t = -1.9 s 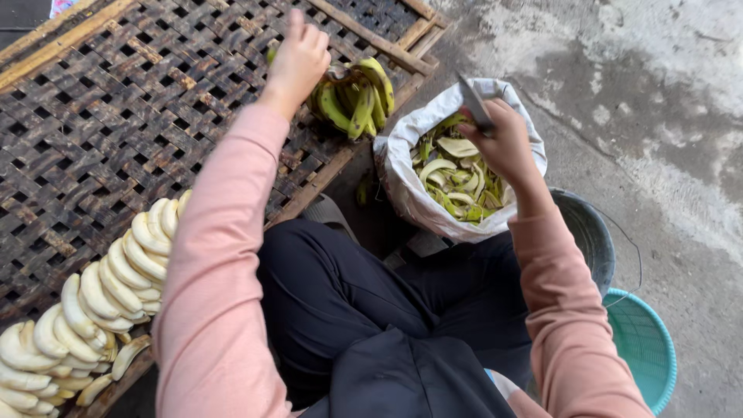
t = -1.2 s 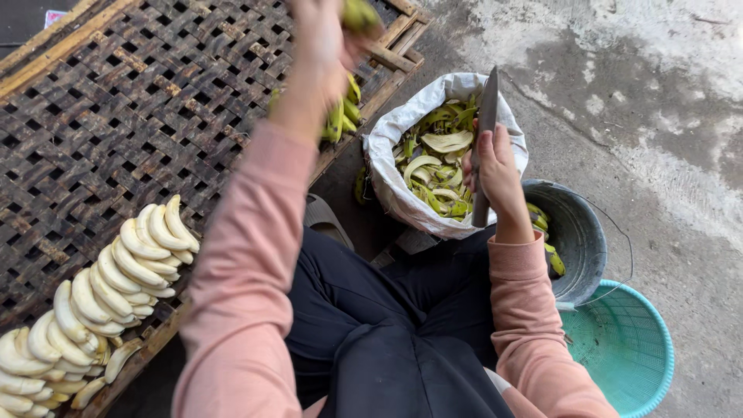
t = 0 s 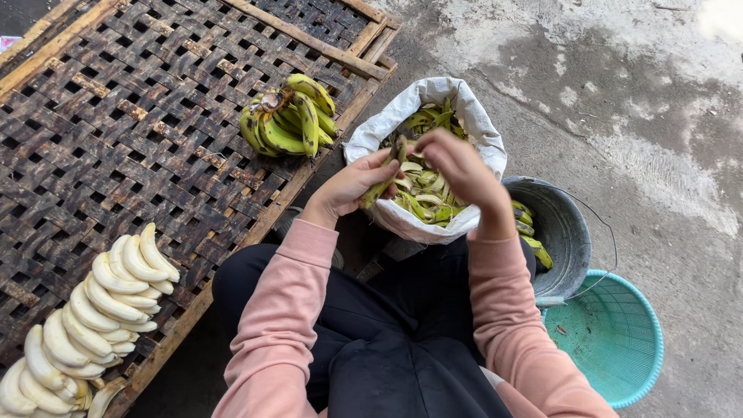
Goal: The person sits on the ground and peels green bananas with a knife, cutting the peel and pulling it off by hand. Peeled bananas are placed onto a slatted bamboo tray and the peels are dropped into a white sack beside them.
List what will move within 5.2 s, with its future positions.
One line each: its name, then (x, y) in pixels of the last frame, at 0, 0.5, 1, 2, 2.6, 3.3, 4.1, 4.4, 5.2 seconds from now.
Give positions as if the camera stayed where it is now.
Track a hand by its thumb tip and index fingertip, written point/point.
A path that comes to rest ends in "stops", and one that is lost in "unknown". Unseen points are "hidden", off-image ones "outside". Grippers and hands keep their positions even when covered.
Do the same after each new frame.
kitchen knife: (409, 167) (422, 153) (474, 143) (413, 155) (452, 152) (430, 153) (392, 188) (364, 197) (364, 182)
small banana: (383, 174) (386, 162) (384, 159) (390, 157) (417, 154) (394, 150) (349, 152) (346, 154) (367, 176)
left hand: (390, 158)/(408, 150) (388, 152)/(401, 148) (389, 151)/(403, 144) (380, 152)/(381, 144) (381, 143)/(391, 143) (407, 154)/(408, 147) (319, 123)/(343, 114) (301, 131)/(320, 109) (324, 142)/(350, 140)
right hand: (426, 150)/(418, 148) (401, 176)/(403, 166) (452, 137)/(467, 117) (388, 175)/(396, 153) (427, 162)/(423, 153) (418, 162)/(419, 155) (400, 193)/(395, 150) (383, 214)/(374, 175) (386, 205)/(377, 167)

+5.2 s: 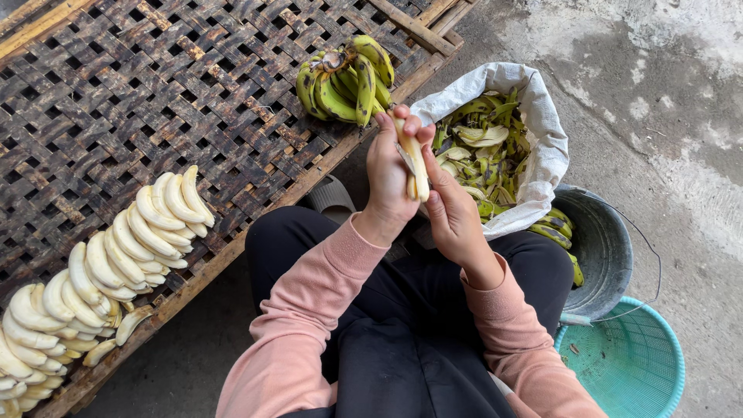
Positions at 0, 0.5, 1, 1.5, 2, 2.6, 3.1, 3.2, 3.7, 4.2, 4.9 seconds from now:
kitchen knife: (410, 164) (386, 139) (363, 114) (462, 127) (563, 189) (644, 245) (602, 234) (604, 233) (588, 214) (550, 161) (479, 124)
small banana: (412, 158) (425, 174) (253, 179) (89, 254) hidden hidden hidden hidden hidden hidden hidden
small banana: (380, 167) (380, 167) (380, 167) (380, 167) (380, 167) hidden hidden hidden hidden (369, 178) (482, 134)
left hand: (375, 115)/(403, 117) (399, 129)/(435, 127) (260, 158)/(258, 139) (103, 245)/(77, 253) (360, 195)/(370, 195) (371, 128)/(372, 135) (375, 160)/(373, 159) (372, 159)/(369, 160) (377, 165)/(373, 164) (352, 179)/(355, 167) (468, 130)/(467, 107)
right hand: (428, 191)/(426, 150) (429, 179)/(430, 135) (377, 139)/(391, 99) (462, 149)/(485, 118) (545, 190)/(580, 170) (646, 253)/(650, 232) (603, 238)/(620, 217) (601, 238)/(618, 215) (578, 224)/(596, 206) (541, 186)/(570, 157) (475, 150)/(507, 114)

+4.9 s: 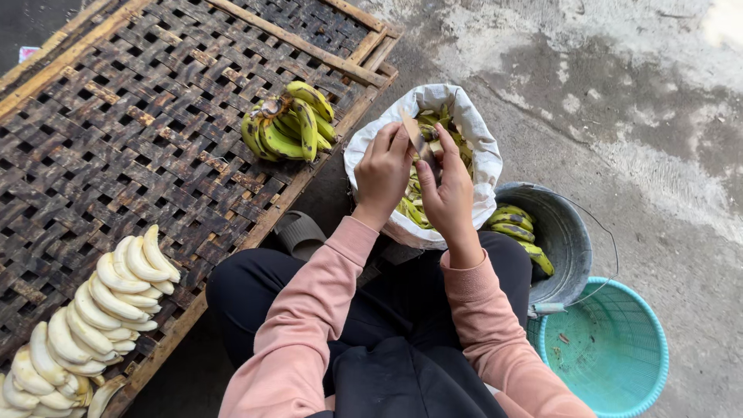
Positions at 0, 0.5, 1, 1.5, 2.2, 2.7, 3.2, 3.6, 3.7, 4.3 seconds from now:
kitchen knife: (418, 139) (444, 141) (454, 177) (460, 151) (456, 149) (480, 150) (412, 187) (384, 205) (377, 203) (375, 203)
small banana: (427, 147) (419, 143) (305, 109) (402, 139) (414, 151) (405, 185) (358, 158) (350, 158) (348, 157) (347, 165)
left hand: (412, 146)/(406, 126) (408, 149)/(416, 129) (294, 115)/(287, 95) (400, 142)/(413, 129) (404, 149)/(414, 146) (423, 175)/(436, 145) (329, 130)/(351, 116) (323, 129)/(340, 115) (323, 129)/(342, 115) (319, 135)/(340, 129)
right hand: (420, 162)/(440, 126) (445, 146)/(436, 137) (466, 151)/(443, 157) (443, 156)/(443, 155) (430, 151)/(424, 151) (459, 145)/(454, 148) (415, 187)/(413, 151) (396, 218)/(383, 179) stops

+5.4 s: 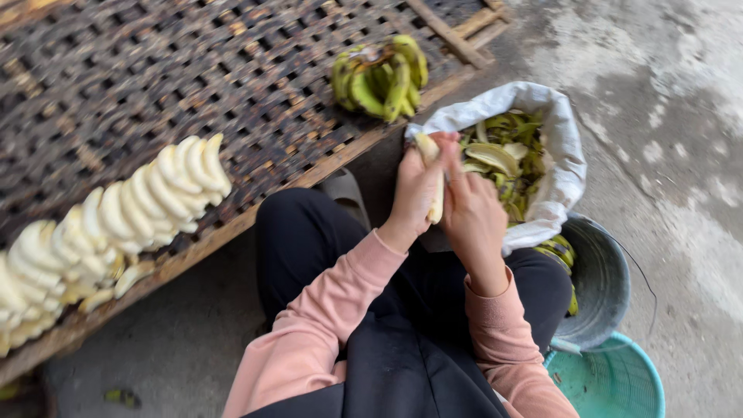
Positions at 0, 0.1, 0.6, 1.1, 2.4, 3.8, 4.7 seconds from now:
kitchen knife: (450, 169) (451, 168) (555, 141) (540, 149) (526, 149) (506, 185) (514, 165)
small banana: (433, 176) (424, 168) (109, 174) (85, 215) stops
small banana: hidden hidden hidden (416, 55) (473, 102) (410, 82) (468, 174)
left hand: (444, 146)/(449, 139) (449, 147)/(450, 138) (113, 173)/(102, 163) (328, 85)/(325, 48) (464, 111)/(467, 103) (398, 87)/(408, 59) (470, 182)/(486, 155)
right hand: (446, 188)/(452, 147) (445, 180)/(461, 136) (544, 171)/(583, 139) (531, 169)/(577, 137) (518, 173)/(546, 140) (527, 163)/(507, 167) (487, 167)/(485, 168)

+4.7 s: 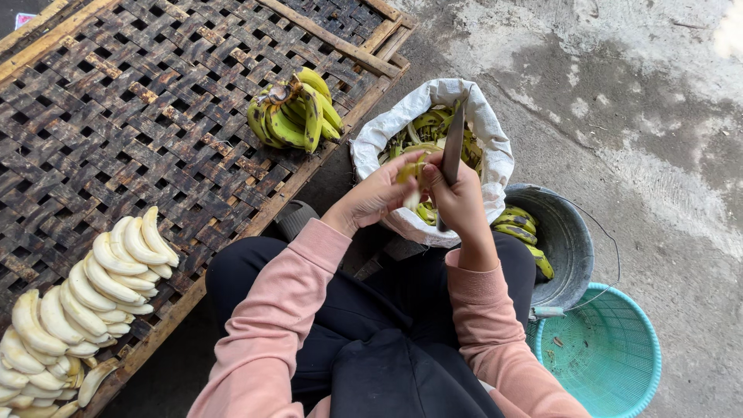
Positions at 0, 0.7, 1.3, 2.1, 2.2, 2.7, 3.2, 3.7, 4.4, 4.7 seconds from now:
kitchen knife: (452, 157) (451, 147) (474, 136) (369, 193) (368, 191) (373, 171) (438, 140) (494, 114) (503, 118) (516, 127)
small banana: (412, 176) (399, 179) (382, 165) (355, 154) (356, 155) (379, 178) (383, 180) (49, 251) (43, 319) (43, 319)
left hand: (416, 183)/(425, 153) (406, 163)/(421, 145) (381, 137)/(396, 129) (328, 123)/(348, 115) (328, 124)/(348, 116) (354, 138)/(373, 139) (402, 152)/(402, 135) (68, 237)/(49, 231) (248, 120)/(249, 102) (332, 104)/(336, 98)
right hand: (428, 165)/(426, 167) (419, 163)/(425, 141) (444, 157)/(455, 139) (386, 210)/(380, 169) (385, 209)/(380, 168) (393, 196)/(389, 157) (403, 179)/(406, 145) (497, 138)/(528, 106) (499, 139)/(513, 127) (511, 149)/(520, 139)

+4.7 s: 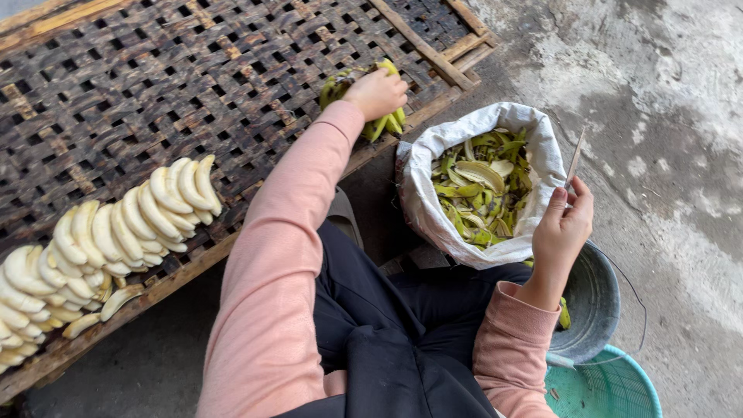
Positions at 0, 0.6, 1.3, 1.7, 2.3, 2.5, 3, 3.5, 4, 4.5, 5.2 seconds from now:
kitchen knife: (572, 168) (499, 169) (485, 174) (496, 190) (520, 181) (517, 186) (503, 181) (507, 184) (516, 180) (415, 204) (423, 185)
small banana: (383, 110) (451, 117) (456, 157) (460, 141) (488, 179) (474, 187) (469, 193) (467, 204) (428, 160) (412, 156) (432, 180)
left hand: (392, 101)/(397, 97) (456, 133)/(451, 110) (464, 172)/(478, 157) (453, 150)/(458, 124) (475, 183)/(484, 167) (462, 173)/(475, 171) (465, 204)/(489, 178) (477, 226)/(482, 169) (420, 124)/(441, 123) (387, 118)/(412, 113) (411, 135)/(432, 142)
right hand: (561, 188)/(573, 181) (497, 197)/(532, 159) (483, 203)/(497, 172) (518, 182)/(497, 182) (493, 174)/(490, 161) (493, 177)/(484, 169) (478, 188)/(477, 189) (488, 182)/(482, 184) (531, 178)/(540, 149) (425, 221)/(428, 181) (444, 211)/(446, 173)

